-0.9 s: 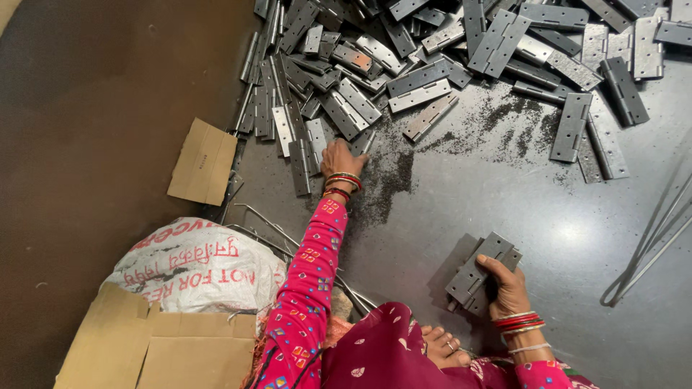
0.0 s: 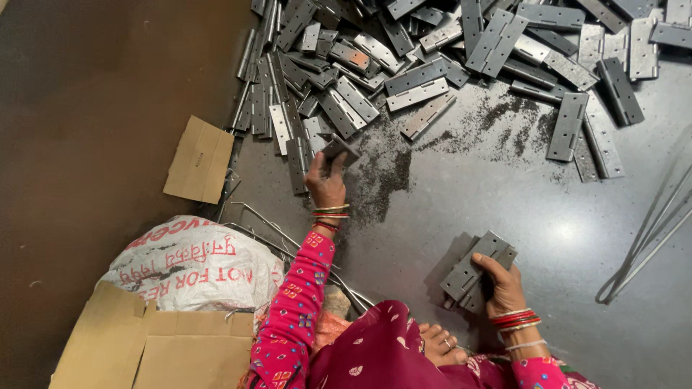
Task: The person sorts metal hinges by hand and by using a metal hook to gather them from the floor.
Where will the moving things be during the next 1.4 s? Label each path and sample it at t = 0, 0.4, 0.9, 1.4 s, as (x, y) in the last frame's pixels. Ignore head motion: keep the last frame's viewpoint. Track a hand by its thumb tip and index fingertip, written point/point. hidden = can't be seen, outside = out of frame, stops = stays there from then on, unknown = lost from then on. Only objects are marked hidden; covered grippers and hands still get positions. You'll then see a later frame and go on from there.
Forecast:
folded steel hinge: (339, 152) (442, 219) (473, 262) (472, 262)
left hand: (345, 152)/(335, 149) (441, 221)/(442, 211) (334, 168)/(316, 161) (310, 156)/(300, 158)
right hand: (479, 256)/(481, 251) (499, 255)/(486, 249) (482, 257)/(483, 249) (481, 256)/(483, 249)

